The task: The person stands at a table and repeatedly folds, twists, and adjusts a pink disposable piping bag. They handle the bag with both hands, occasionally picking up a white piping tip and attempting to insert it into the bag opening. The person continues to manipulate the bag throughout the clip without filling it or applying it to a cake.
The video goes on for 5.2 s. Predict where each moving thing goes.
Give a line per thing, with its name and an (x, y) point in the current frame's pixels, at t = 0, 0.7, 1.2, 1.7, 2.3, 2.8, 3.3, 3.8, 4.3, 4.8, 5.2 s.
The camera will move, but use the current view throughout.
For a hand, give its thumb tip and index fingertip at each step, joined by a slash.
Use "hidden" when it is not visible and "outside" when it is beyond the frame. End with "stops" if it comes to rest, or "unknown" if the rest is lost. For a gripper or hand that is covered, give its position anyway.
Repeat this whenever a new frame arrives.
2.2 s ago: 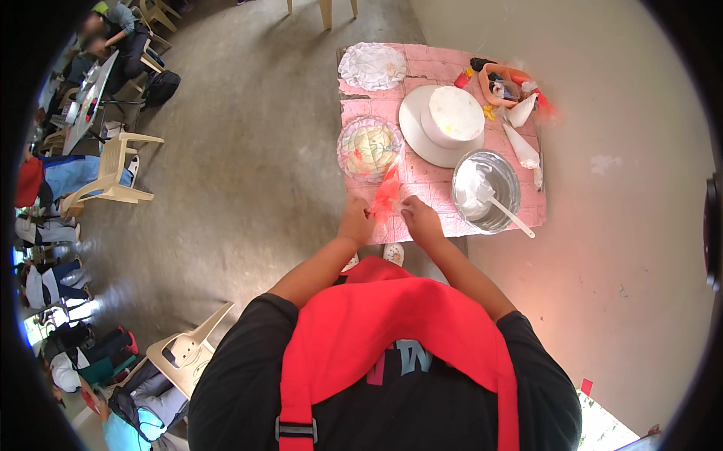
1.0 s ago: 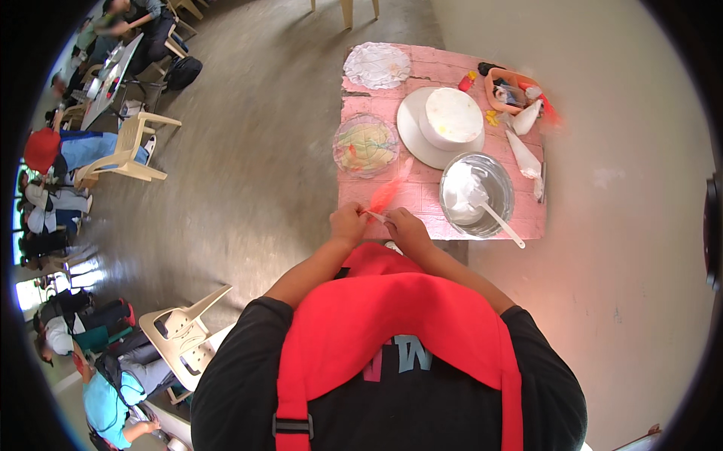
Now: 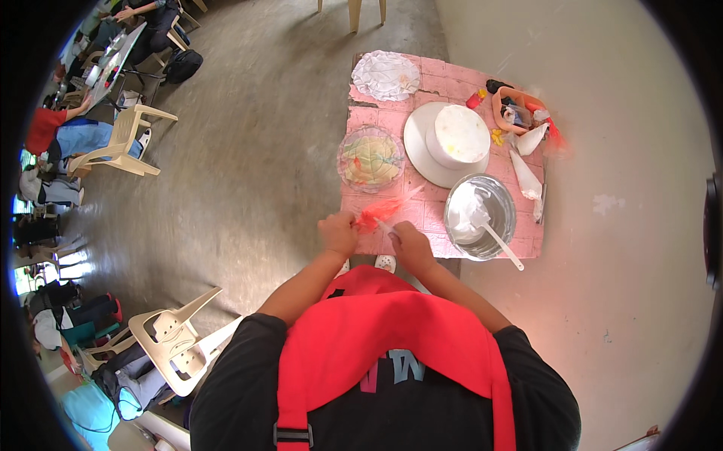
pink plastic piping bag: (380, 212) (375, 216) (376, 222) (369, 219) (367, 219) (368, 220) (374, 228) (371, 232) (370, 228) (379, 224) (372, 226)
translucent white piping tip: (386, 229) (402, 212) (411, 211) (420, 209) (414, 204) stops
left hand: (354, 226)/(353, 225) (358, 226)/(358, 216) (367, 228)/(367, 226) (347, 224)/(350, 219) (348, 220)/(350, 215) (351, 220)/(348, 218) (368, 225)/(370, 218) (363, 228)/(360, 225) stops
right hand: (393, 236)/(397, 233) (399, 223)/(403, 219) (393, 232)/(397, 231) (416, 219)/(432, 201) (390, 225)/(389, 213) (388, 225)/(392, 219) (381, 226)/(380, 223) (378, 229)/(381, 231) (374, 229)/(376, 226) (395, 212)/(398, 212) (377, 231)/(379, 230)

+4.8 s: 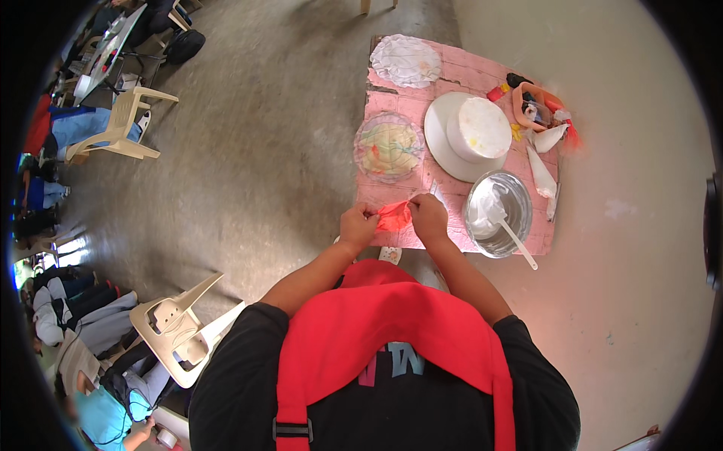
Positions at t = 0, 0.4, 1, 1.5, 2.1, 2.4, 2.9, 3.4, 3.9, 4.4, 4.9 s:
pink plastic piping bag: (393, 215) (386, 217) (390, 205) (388, 202) (389, 199) (396, 200) (401, 200) stops
translucent white piping tip: (435, 192) (435, 192) (435, 198) (435, 203) (431, 209) (415, 219) (410, 216) (406, 214) (404, 212) stops
right hand: (410, 204)/(413, 204) (391, 223)/(393, 221) (421, 182)/(420, 180) (427, 212)/(443, 201) (416, 219)/(432, 212) (415, 222)/(419, 215) (395, 220)/(397, 219) (407, 223)/(411, 216) (405, 217)/(404, 213) (398, 214)/(399, 212) (405, 214)/(409, 212)

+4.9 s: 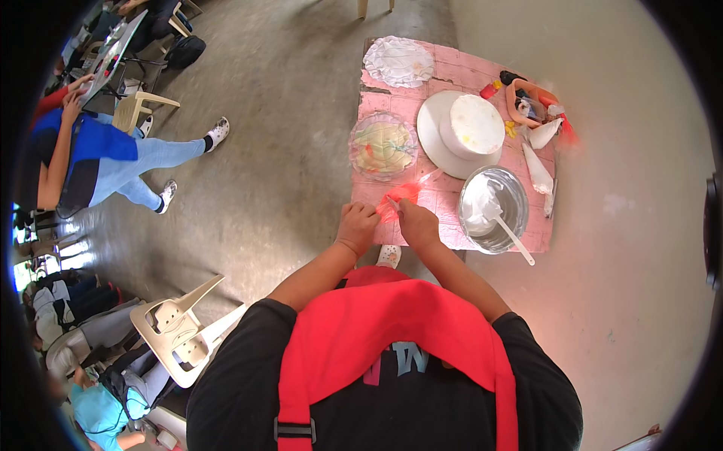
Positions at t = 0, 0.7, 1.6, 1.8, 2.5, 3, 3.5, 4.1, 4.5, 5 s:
translucent white piping tip: (394, 205) (410, 232) (388, 219) (384, 217) hidden hidden hidden hidden hidden (425, 217)
right hand: (401, 211)/(405, 210) (408, 234)/(413, 229) (395, 226)/(399, 224) (393, 227)/(396, 225) (391, 215)/(392, 210) (389, 215)/(389, 211) (394, 209)/(394, 206) (397, 217)/(396, 213) (392, 219)/(398, 215) (425, 222)/(430, 219)

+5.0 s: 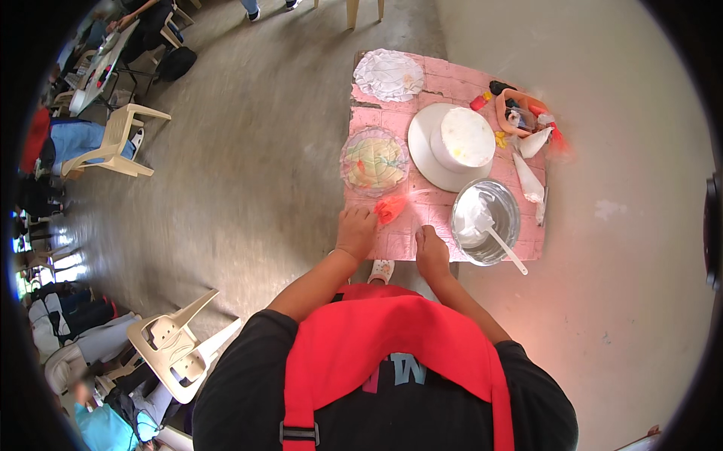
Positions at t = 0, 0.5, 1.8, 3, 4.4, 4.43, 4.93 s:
pink plastic piping bag: (390, 209) (373, 215) (372, 225) (381, 222) (389, 212) stops
translucent white piping tip: (417, 230) hidden hidden (407, 245) (410, 237) (407, 237) hidden
left hand: (375, 226)/(372, 223) (350, 219)/(353, 212) (374, 227)/(363, 221) (365, 230)/(361, 220) (364, 226)/(362, 223) stops
right hand: (418, 235)/(423, 232) (402, 231)/(404, 206) (381, 228)/(386, 227) (406, 216)/(408, 213) (405, 246)/(415, 238) (400, 245)/(409, 238) (376, 232)/(378, 228)

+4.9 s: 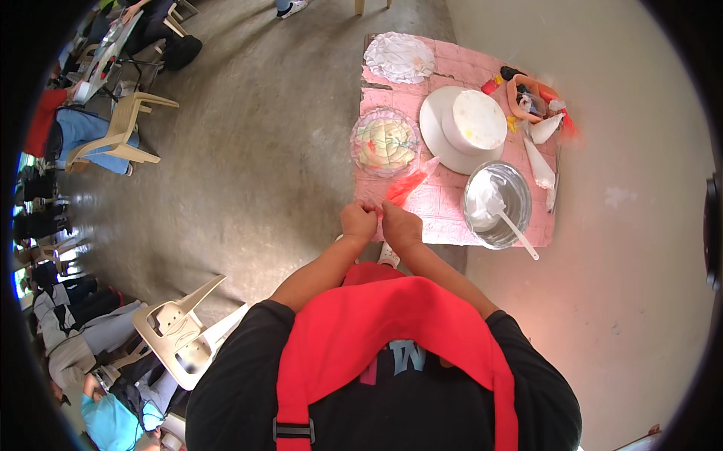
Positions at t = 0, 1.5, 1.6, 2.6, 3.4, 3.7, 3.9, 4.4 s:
pink plastic piping bag: (401, 189) (406, 192) (405, 192) (407, 205) (388, 208) (390, 203) (389, 205) (387, 213)
translucent white piping tip: hidden (388, 196) (387, 195) (428, 235) (430, 199) hidden hidden hidden
left hand: (374, 211)/(371, 211) (374, 214)/(375, 212) (374, 214)/(374, 212) (390, 223)/(389, 203) (370, 199)/(371, 199) (370, 199)/(368, 201) (367, 202)/(366, 204) (377, 217)/(375, 219)
right hand: (386, 214)/(388, 210) (397, 214)/(396, 206) (397, 214)/(396, 207) (428, 232)/(435, 230) (418, 220)/(422, 196) (413, 213)/(416, 205) (413, 208)/(418, 203) (406, 203)/(407, 206)

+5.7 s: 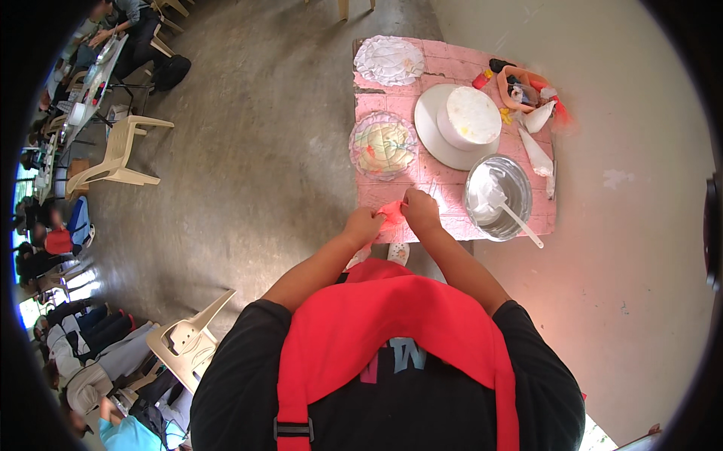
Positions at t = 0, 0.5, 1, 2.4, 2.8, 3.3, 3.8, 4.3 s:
pink plastic piping bag: (390, 214) (389, 213) (386, 216) (380, 205) (381, 207) (391, 204) (401, 192) (412, 185)
left hand: (385, 215)/(379, 224) (384, 215)/(379, 221) (373, 218)/(369, 228) (365, 215)/(359, 217) (368, 216)/(361, 216) (381, 211)/(377, 211) (400, 200)/(400, 175) (417, 187)/(418, 183)
right hand: (404, 205)/(408, 200) (397, 207)/(397, 205) (411, 189)/(417, 187) (413, 171)/(416, 176) (409, 176)/(412, 178) (408, 184)/(411, 184) (415, 184)/(416, 183) (422, 182)/(423, 181)

